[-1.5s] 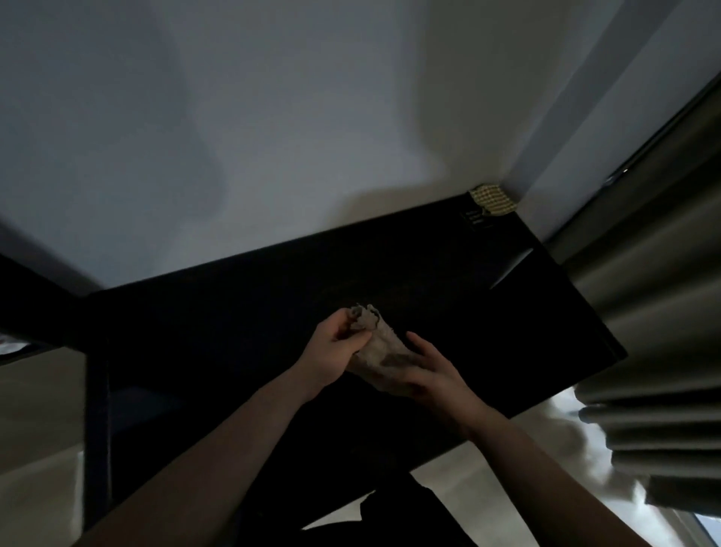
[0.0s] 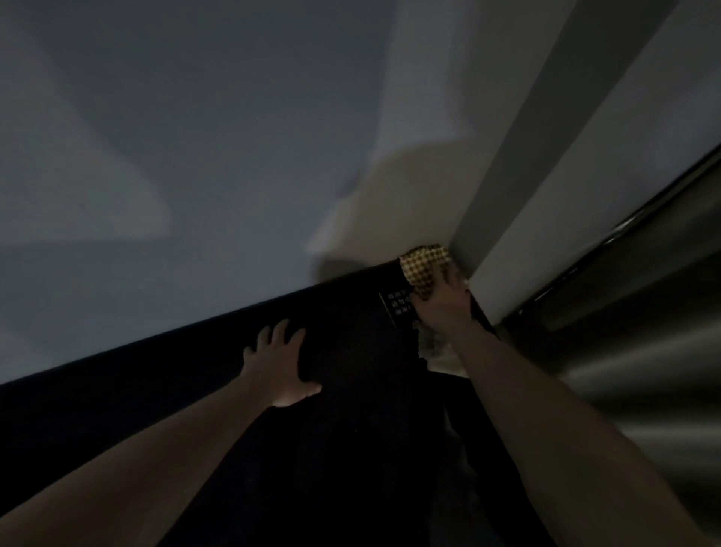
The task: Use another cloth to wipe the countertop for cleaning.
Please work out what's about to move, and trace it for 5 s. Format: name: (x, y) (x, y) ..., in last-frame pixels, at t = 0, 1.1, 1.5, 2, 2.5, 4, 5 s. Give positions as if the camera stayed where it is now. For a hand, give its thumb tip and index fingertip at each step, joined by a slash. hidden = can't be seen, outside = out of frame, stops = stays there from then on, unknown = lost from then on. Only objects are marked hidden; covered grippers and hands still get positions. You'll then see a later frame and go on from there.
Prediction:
yellow checkered cloth: (427, 267) (176, 423) (14, 499) outside outside outside outside
left hand: (320, 385)/(303, 324) outside outside outside outside outside outside
right hand: (411, 294)/(435, 265) (246, 421)/(244, 391) (90, 478)/(129, 431) outside outside outside outside

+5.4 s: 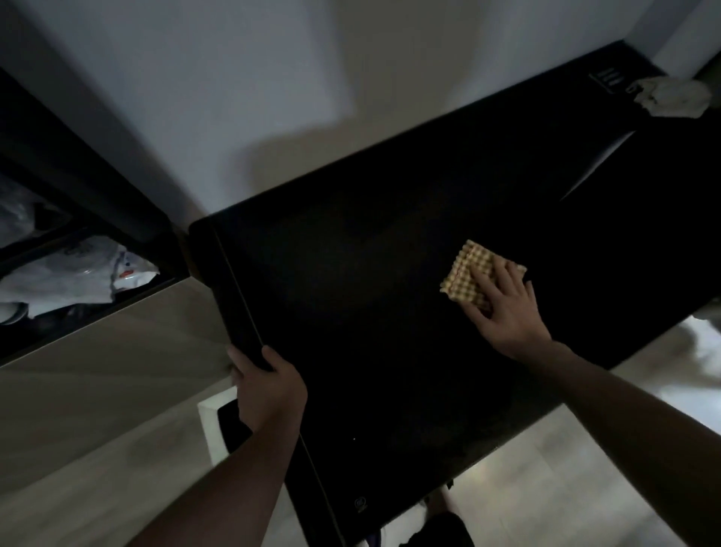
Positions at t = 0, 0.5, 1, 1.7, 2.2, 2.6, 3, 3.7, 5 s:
yellow checkered cloth: (480, 276) (329, 433) (540, 366) (398, 455) (552, 335) (485, 364) (704, 233) (475, 271) (502, 283)
left hand: (266, 349)/(228, 349) (260, 355)/(226, 350) (264, 369)/(231, 363) (289, 362)/(244, 353) (302, 361)/(249, 355) (314, 359)/(264, 343) (420, 301)/(389, 272) (447, 292)/(414, 250) (475, 287)/(448, 259)
right hand: (466, 301)/(474, 266) (342, 465)/(323, 422) (538, 396)/(538, 360) (434, 475)/(408, 434) (545, 377)/(531, 340) (503, 395)/(485, 356) (701, 256)/(689, 227) (500, 297)/(474, 286) (507, 275)/(510, 269)

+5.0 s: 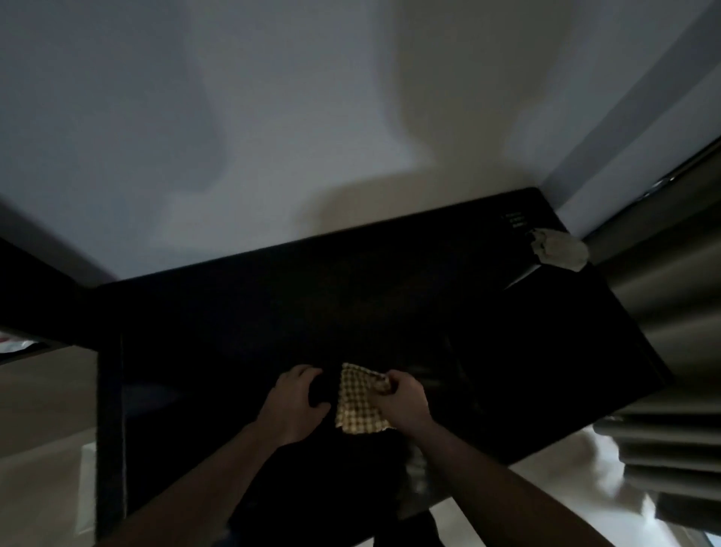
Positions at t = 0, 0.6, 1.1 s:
yellow checkered cloth: (363, 399) (515, 261) (530, 203)
left hand: (331, 403)/(322, 367) (501, 255)/(499, 252) (519, 213)/(505, 200)
right hand: (367, 393)/(375, 387) (525, 256)/(523, 245) (548, 200)/(547, 192)

